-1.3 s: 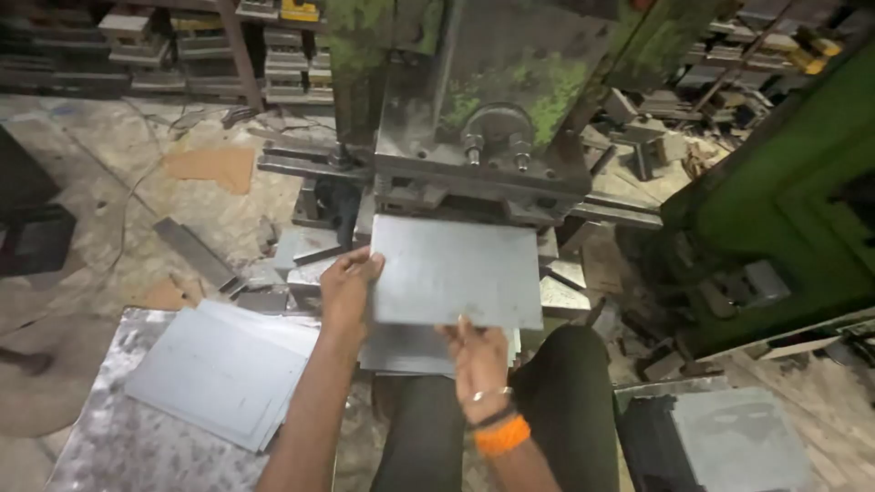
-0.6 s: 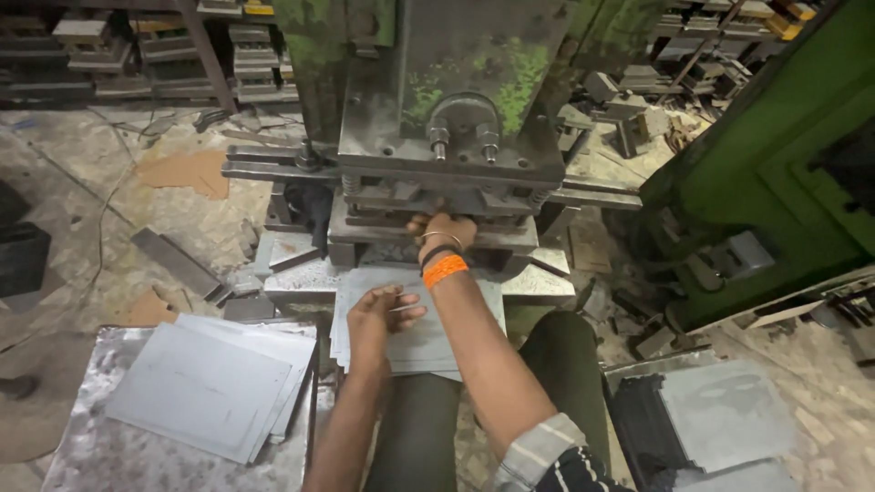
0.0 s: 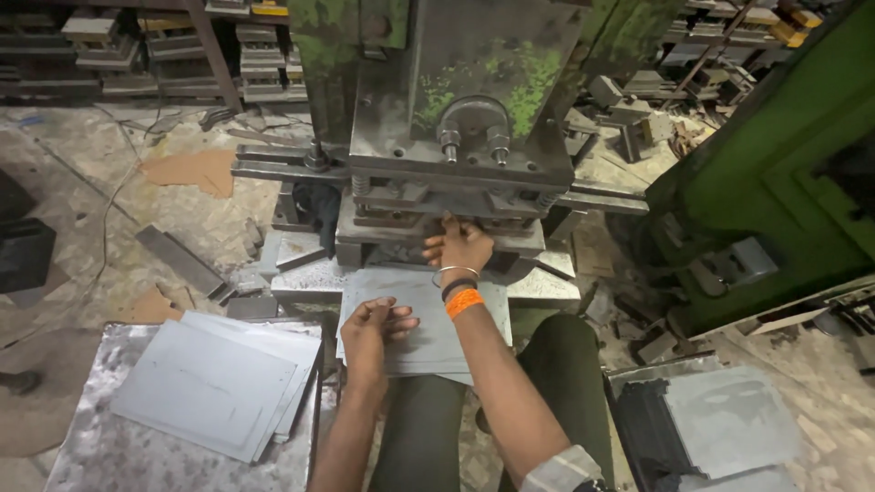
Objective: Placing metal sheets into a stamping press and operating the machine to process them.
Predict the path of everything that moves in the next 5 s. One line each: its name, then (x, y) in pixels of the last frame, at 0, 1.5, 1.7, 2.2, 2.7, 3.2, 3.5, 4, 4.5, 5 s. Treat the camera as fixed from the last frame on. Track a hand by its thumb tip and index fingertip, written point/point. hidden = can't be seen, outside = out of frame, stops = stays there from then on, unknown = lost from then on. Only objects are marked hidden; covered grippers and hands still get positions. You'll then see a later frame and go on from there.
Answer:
grey metal sheet: (451, 204) hidden hidden (411, 330) stops
grey metal sheet: (205, 390) (205, 390) (193, 409) (202, 360) (419, 269) (437, 199) (439, 199) (440, 202) (446, 205) (434, 226)
left hand: (384, 305)/(393, 301) (212, 335)/(155, 342) (151, 393)/(106, 414) (103, 388)/(107, 391) (350, 278)/(342, 281) (376, 288)/(375, 286) stops
right hand: (447, 218)/(444, 230) (456, 226)/(461, 232) (458, 223)/(457, 229) (443, 367)/(445, 411) (439, 296)/(437, 315) (435, 200)/(425, 214) (439, 218)/(434, 218) (438, 219)/(435, 228) stops

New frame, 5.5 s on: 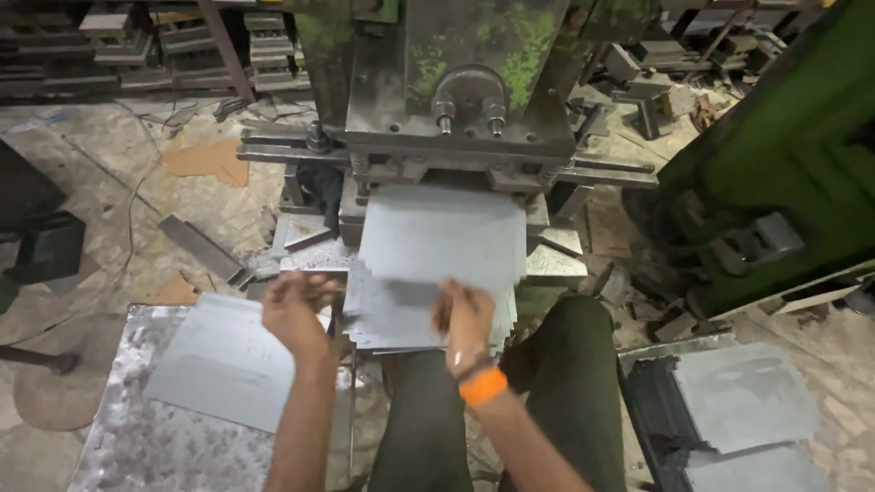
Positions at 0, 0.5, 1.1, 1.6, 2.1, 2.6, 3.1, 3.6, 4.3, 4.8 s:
grey metal sheet: (444, 238) (433, 298) (433, 298) (433, 298) (433, 298) (433, 298) (433, 298) (433, 298) (433, 298) hidden
grey metal sheet: (226, 364) (226, 364) (211, 405) (404, 301) (454, 206) (462, 183) (463, 180) (461, 184) (450, 260) (442, 313)
grey metal sheet: hidden hidden (236, 357) (236, 357) (236, 357) (236, 357) (236, 357) (236, 357) (236, 357) (195, 379)
left hand: (300, 272)/(292, 273) (238, 300)/(228, 284) (143, 369)/(116, 400) (304, 273)/(307, 275) (355, 273)/(364, 269) (381, 286)/(386, 283) (374, 292)/(378, 289) (368, 291)/(374, 288) (292, 306)/(260, 308) (130, 390)/(103, 410)
right hand: (449, 283)/(443, 298) (346, 370)/(350, 387) (336, 435)/(334, 440) (384, 378)/(389, 365) (459, 208)/(443, 225) (463, 200)/(453, 201) (455, 198)/(451, 206) (452, 202)/(447, 213) (469, 207)/(458, 208) (460, 346)/(456, 383)

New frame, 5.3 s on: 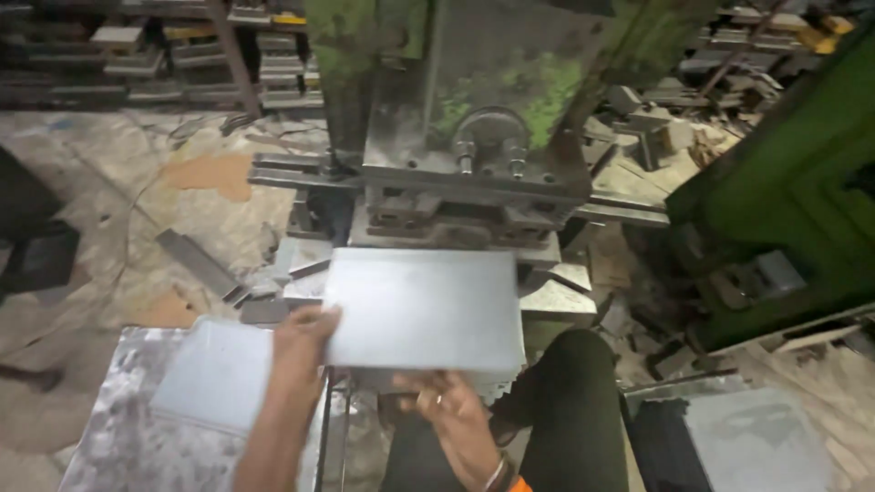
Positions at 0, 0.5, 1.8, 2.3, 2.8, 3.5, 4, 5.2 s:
grey metal sheet: (424, 309) (460, 215) (462, 215) (468, 239) (475, 267) (438, 341) stops
grey metal sheet: (219, 376) (219, 376) (219, 376) (219, 376) (219, 376) (232, 378) (211, 401) (466, 266)
left hand: (333, 312)/(330, 311) (373, 269)/(384, 270) (388, 284)/(394, 281) (390, 283)/(395, 283) (240, 354)/(181, 356) (162, 352)/(129, 332) (145, 386)/(131, 387) (396, 264)/(388, 261)
right hand: (416, 400)/(420, 357) (458, 217)/(445, 233) (456, 226)/(451, 240) (455, 232)/(450, 236) (501, 299)/(501, 303) (433, 407)/(433, 428) (431, 411)/(429, 426) (486, 292)/(484, 301)

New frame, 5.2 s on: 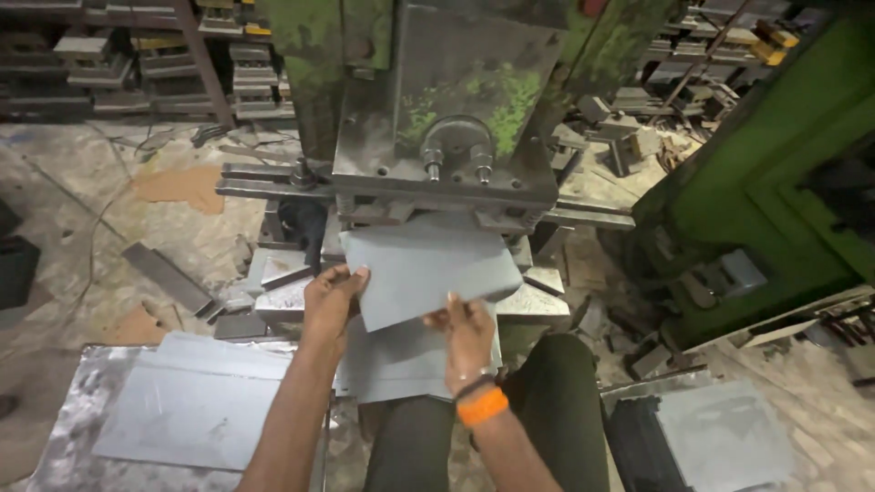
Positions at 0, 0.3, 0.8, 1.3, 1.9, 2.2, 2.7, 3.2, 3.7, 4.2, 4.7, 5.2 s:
grey metal sheet: (431, 271) (434, 273) (448, 223) (446, 219) (443, 229) (437, 253) (426, 297) (408, 351) stops
grey metal sheet: (191, 417) (191, 417) (191, 417) (191, 417) (191, 417) (179, 431) (163, 396) (437, 280) (442, 217) (446, 221) (447, 226) (449, 249)
left hand: (365, 271)/(358, 268) (357, 262)/(355, 262) (381, 303)/(394, 300) (340, 311)/(353, 306) (264, 317)/(259, 314) (149, 401)/(75, 440) (32, 427)/(29, 431) (360, 281)/(360, 279) (343, 298)/(351, 295) (317, 307)/(325, 302) (300, 307)/(304, 302) (290, 312)/(294, 306)
right hand: (457, 296)/(454, 305) (449, 302)/(451, 315) (440, 233)/(439, 234) (441, 237)/(439, 245) (443, 246)/(439, 254) (441, 243)/(436, 249) (437, 344)/(423, 354) (448, 319)/(446, 330) (435, 231)/(433, 230) (440, 238)/(437, 248) (445, 247)/(443, 255) (442, 246)/(438, 254)

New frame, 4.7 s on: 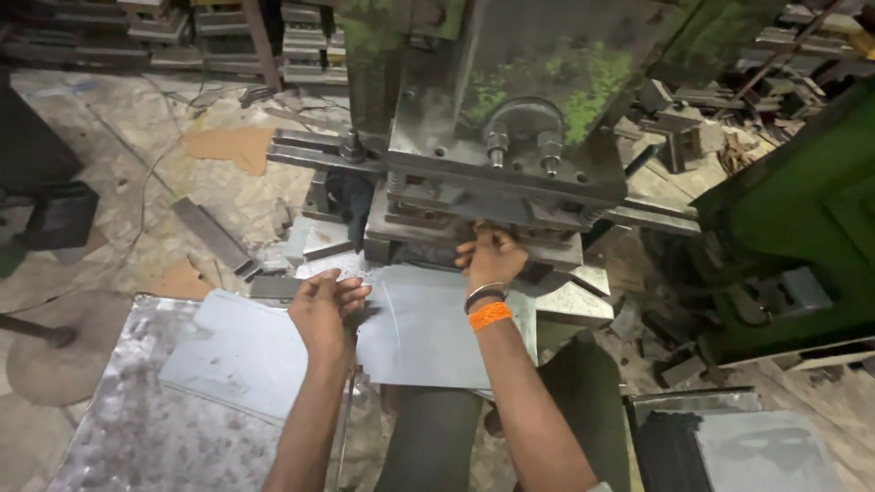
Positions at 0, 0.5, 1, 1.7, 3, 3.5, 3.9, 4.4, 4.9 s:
grey metal sheet: (485, 208) (486, 232) (486, 260) (437, 330) (437, 330) (437, 330) (437, 330) (437, 330) hidden
grey metal sheet: (235, 369) (235, 369) (216, 378) (448, 305) (494, 203) (491, 204) (483, 216) (473, 231) (445, 335)
grey metal sheet: hidden hidden hidden (244, 368) (244, 368) (244, 368) (244, 368) (244, 368) (189, 366)
left hand: (329, 277)/(334, 272) (319, 281)/(324, 275) (180, 346)/(114, 379) (358, 282)/(358, 278) (368, 289)/(377, 286) (369, 290)/(377, 285) (365, 289)/(373, 286) (264, 328)/(209, 331) (113, 340)/(101, 349)
right hand: (483, 229)/(479, 238) (478, 228)/(474, 236) (492, 299)/(486, 306) (444, 378)/(443, 354) (480, 218)/(475, 229) (476, 222)/(469, 234) (475, 225)/(469, 237) (491, 236)/(486, 237) (463, 374)/(456, 410)

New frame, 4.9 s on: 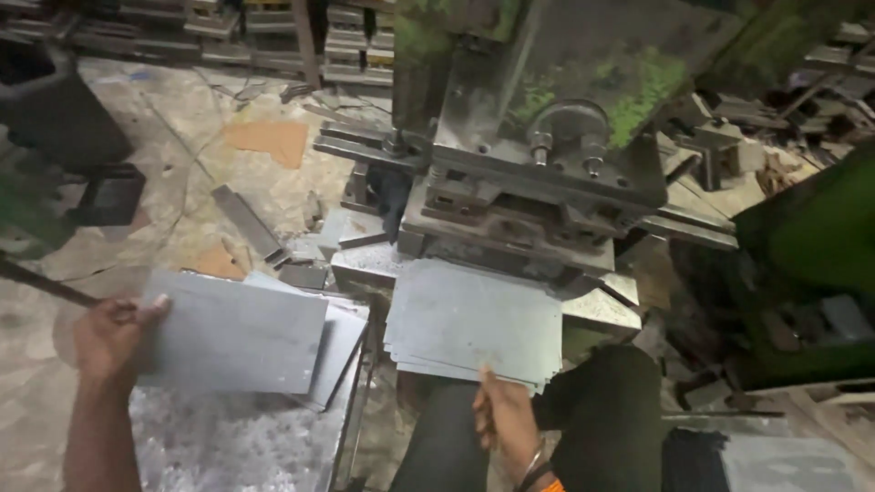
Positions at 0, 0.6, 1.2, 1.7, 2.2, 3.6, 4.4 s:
grey metal sheet: (232, 332) (526, 269) (530, 205) (534, 208) (525, 212) (474, 318) (464, 329)
left hand: (159, 305)/(147, 313) (425, 239)/(437, 246) (408, 282)/(418, 281) (390, 282)/(401, 278) (393, 280)/(399, 277) (227, 332)/(197, 336) (230, 319)/(192, 332)
right hand: (488, 370)/(478, 406) (522, 312)/(526, 333) (521, 209)/(516, 220) (520, 218)/(511, 233) (509, 226)/(502, 239) (485, 349)/(465, 385) (467, 371)/(453, 395)

